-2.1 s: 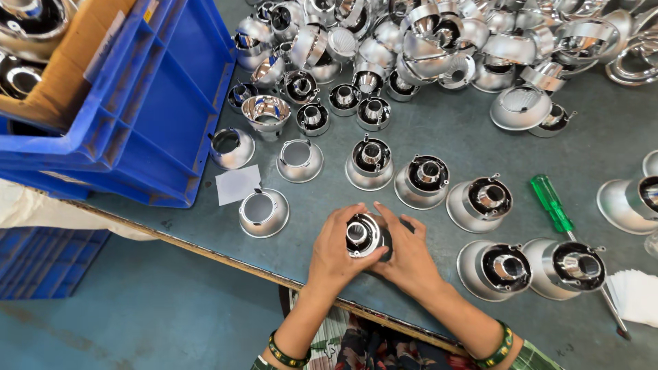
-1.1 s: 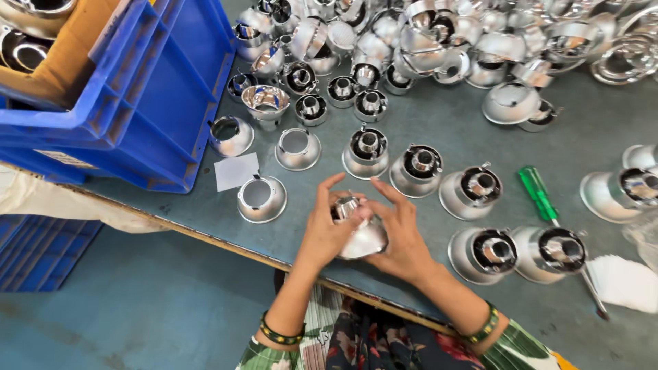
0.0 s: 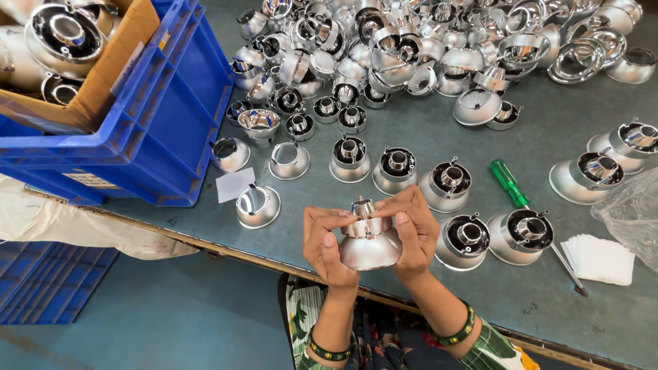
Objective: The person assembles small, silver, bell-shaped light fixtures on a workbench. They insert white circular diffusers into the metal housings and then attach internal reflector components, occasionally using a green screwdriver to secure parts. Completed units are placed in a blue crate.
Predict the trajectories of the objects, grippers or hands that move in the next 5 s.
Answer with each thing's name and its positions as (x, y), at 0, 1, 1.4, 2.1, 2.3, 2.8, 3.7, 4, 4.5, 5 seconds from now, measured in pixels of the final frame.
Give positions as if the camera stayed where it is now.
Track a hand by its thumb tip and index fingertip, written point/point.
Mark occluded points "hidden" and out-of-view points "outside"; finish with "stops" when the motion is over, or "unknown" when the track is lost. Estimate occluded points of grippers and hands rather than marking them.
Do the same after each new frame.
silver bell fixture with fitted reflector: (368, 238) (323, 192) stops
chrome and black reflector insert: (352, 119) (352, 119) (353, 112) (281, 150) (284, 148) (283, 148) (283, 151) (286, 152) (290, 149) (295, 151)
left hand: (332, 236)/(352, 218) (348, 133)/(330, 100) (369, 128)/(357, 95) (299, 165)/(273, 127) (299, 162)/(277, 128) (298, 162)/(281, 131) (296, 165)/(287, 135) (299, 168)/(290, 136) (303, 164)/(291, 135) (310, 162)/(292, 139)
right hand: (398, 216)/(377, 214) (373, 299)/(372, 285) (364, 301)/(366, 290) (364, 314)/(366, 305) (365, 316)/(367, 306) (370, 317)/(373, 309) (367, 316)/(369, 312) (371, 313)/(372, 310) (376, 306)/(378, 306) (383, 312)/(380, 307)

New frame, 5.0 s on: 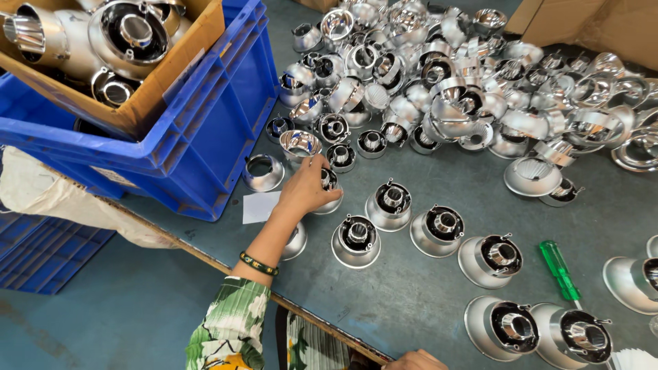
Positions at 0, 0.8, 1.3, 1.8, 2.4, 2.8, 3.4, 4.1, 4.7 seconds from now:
silver bell-shaped housing: (327, 197) (329, 195) (370, 220) (433, 311) (455, 325) (412, 308) (329, 196) stops
chrome and black reflector insert: (326, 180) (321, 182) (348, 183) (423, 270) (449, 281) (392, 267) (328, 182) stops
chrome and black reflector insert: (340, 157) (340, 157) (340, 157) (340, 157) (340, 157) (340, 157) (341, 153) (319, 135) (247, 196)
left hand: (339, 194)/(325, 166) (340, 193)/(332, 168) (363, 172)/(376, 165) (407, 297)/(409, 263) (423, 302)/(431, 273) (395, 283)/(380, 233) (364, 159)/(332, 117) (315, 134)/(323, 106) (231, 189)/(236, 180)
right hand: outside/(385, 365) outside/(377, 369) (430, 332)/(424, 290) (470, 298)/(447, 267) (498, 310)/(476, 279) (461, 322)/(457, 287) (400, 337)/(401, 318) (398, 332)/(399, 319) (408, 340)/(407, 326)

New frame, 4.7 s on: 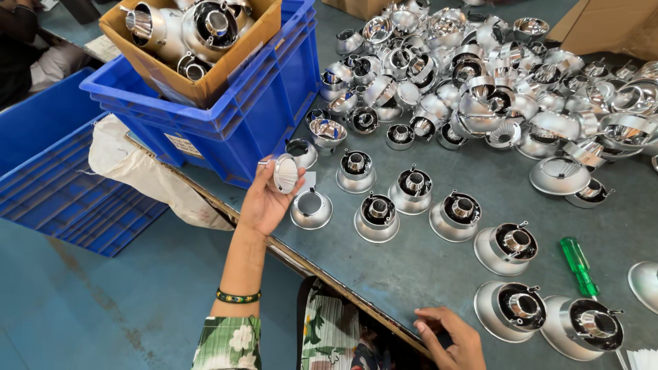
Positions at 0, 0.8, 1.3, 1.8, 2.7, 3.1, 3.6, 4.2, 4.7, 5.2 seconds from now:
chrome and black reflector insert: (284, 174) (280, 218) (290, 222) (394, 271) (412, 301) (417, 304) (415, 306) (423, 317) (428, 339) (418, 320)
silver bell-shaped housing: (311, 209) (311, 209) (327, 234) (417, 304) (414, 310) (417, 313) (416, 315) (425, 325) (428, 339) (421, 325)
left hand: (272, 165)/(276, 158) (303, 220)/(298, 214) (311, 248)/(312, 239) (391, 298)/(402, 285) (429, 331)/(409, 263) (432, 337)/(418, 266) (430, 336)/(419, 268) (443, 338)/(436, 294) (445, 349)/(438, 301) (438, 343)/(429, 293)
right hand: (420, 326)/(421, 314) (416, 328)/(416, 315) (406, 330)/(406, 318) (412, 335)/(439, 286) (416, 338)/(443, 289) (420, 344)/(447, 295) (421, 348)/(447, 298) (439, 359)/(460, 305) outside/(447, 323) (422, 353)/(431, 304)

